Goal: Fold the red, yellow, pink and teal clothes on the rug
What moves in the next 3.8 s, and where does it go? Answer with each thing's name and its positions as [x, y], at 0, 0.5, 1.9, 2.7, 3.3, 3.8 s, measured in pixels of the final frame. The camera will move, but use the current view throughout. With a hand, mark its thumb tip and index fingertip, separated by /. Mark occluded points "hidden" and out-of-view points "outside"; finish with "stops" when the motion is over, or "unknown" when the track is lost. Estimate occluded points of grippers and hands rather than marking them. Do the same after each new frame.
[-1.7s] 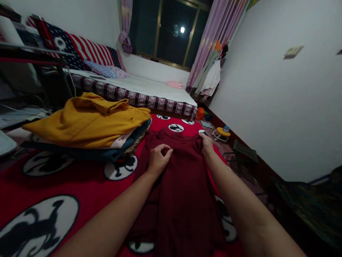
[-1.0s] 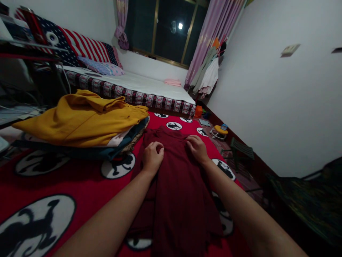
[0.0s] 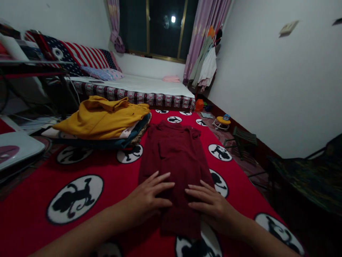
left hand: [160, 207]/[172, 206] [169, 198]/[177, 201] [178, 149]/[182, 141] [179, 138]/[178, 138] [175, 137]/[175, 135] [174, 136]/[175, 133]
right hand: [202, 211]/[190, 209] [198, 190]/[193, 193] [197, 135]/[194, 135] [191, 130]/[189, 130] [195, 128]/[192, 126] [183, 138]/[182, 133]

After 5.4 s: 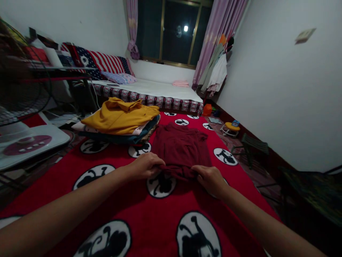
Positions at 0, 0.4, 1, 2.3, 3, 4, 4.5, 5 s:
dark red zip-neck sweater: [181, 151] [182, 170] [182, 168] [184, 171] [186, 170] [193, 156] [184, 148] [183, 147]
right hand: [202, 176]/[191, 170] [203, 194]/[199, 196] [162, 167]/[159, 155] [178, 190]/[170, 176] [222, 193]/[208, 185] [221, 169]/[219, 171] [202, 142]/[204, 137] [188, 141]/[188, 134]

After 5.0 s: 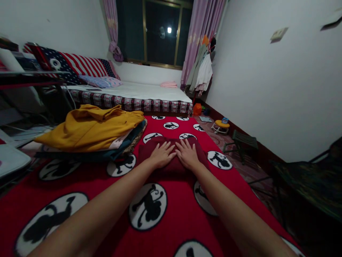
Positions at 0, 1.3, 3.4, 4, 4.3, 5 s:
dark red zip-neck sweater: [173, 156] [171, 158] [186, 170] [181, 164] [179, 159] [184, 165]
left hand: [176, 151]/[176, 144] [149, 166]/[152, 163] [175, 185]/[179, 180] [177, 161]/[181, 154] [170, 154]/[169, 144] [143, 153]/[148, 147]
right hand: [178, 148]/[177, 140] [195, 157]/[198, 151] unknown

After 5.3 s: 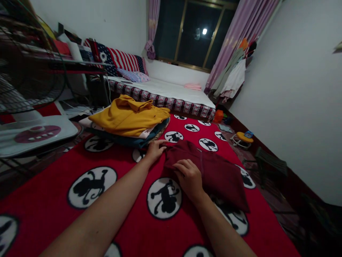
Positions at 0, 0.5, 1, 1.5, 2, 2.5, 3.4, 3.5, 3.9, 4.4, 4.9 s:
dark red zip-neck sweater: [204, 169] [203, 169] [203, 170] [200, 169] [202, 169] [203, 168] [205, 160] [209, 162] [220, 123] [205, 129] [206, 129]
left hand: [166, 148]/[169, 143] [166, 142]/[167, 142] [190, 162]/[195, 155] [184, 168]/[185, 158] [172, 163]/[169, 151] [172, 160]/[172, 151] [200, 168]/[205, 169] [185, 154]/[189, 153] [182, 161]/[186, 161] stops
right hand: [175, 170]/[173, 168] [173, 175]/[170, 174] [206, 163]/[201, 159] [218, 172]/[217, 165] [228, 179]/[240, 174] [232, 180]/[236, 172] [207, 163]/[209, 157] [217, 158]/[218, 154] [222, 119]/[226, 117] [218, 132]/[225, 130] [194, 131]/[191, 125]

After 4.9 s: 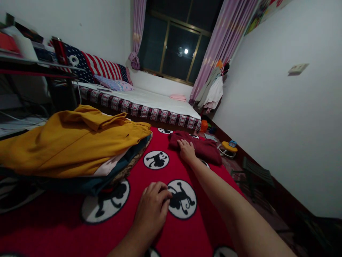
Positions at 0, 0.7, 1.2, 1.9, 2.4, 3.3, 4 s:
left hand: [166, 200]/[172, 200] [166, 200]/[172, 200] [167, 200]/[172, 200] [165, 212]/[171, 205] [164, 211]/[169, 206] [95, 133]/[76, 107] [88, 122]/[83, 120]
right hand: [181, 149]/[178, 141] [190, 146]/[195, 143] [188, 170]/[194, 163] [190, 207]/[193, 192] [191, 208]/[191, 197] [164, 212]/[160, 202] [163, 212]/[161, 204]

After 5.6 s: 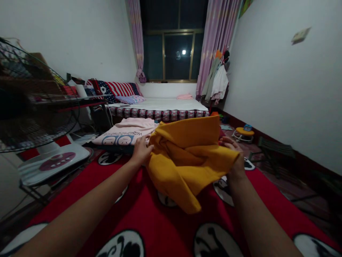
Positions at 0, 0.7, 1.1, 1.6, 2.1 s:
mustard yellow top: [188, 157] [180, 170] [180, 186] [183, 186] [189, 182]
left hand: [154, 143]/[152, 135] [166, 171]/[168, 167] [163, 170]/[163, 168] [165, 158]/[162, 157] [128, 144]/[124, 130]
right hand: [223, 142]/[222, 141] [188, 162]/[187, 164] [173, 187]/[173, 190] [188, 165]/[188, 159] [221, 151]/[231, 146]

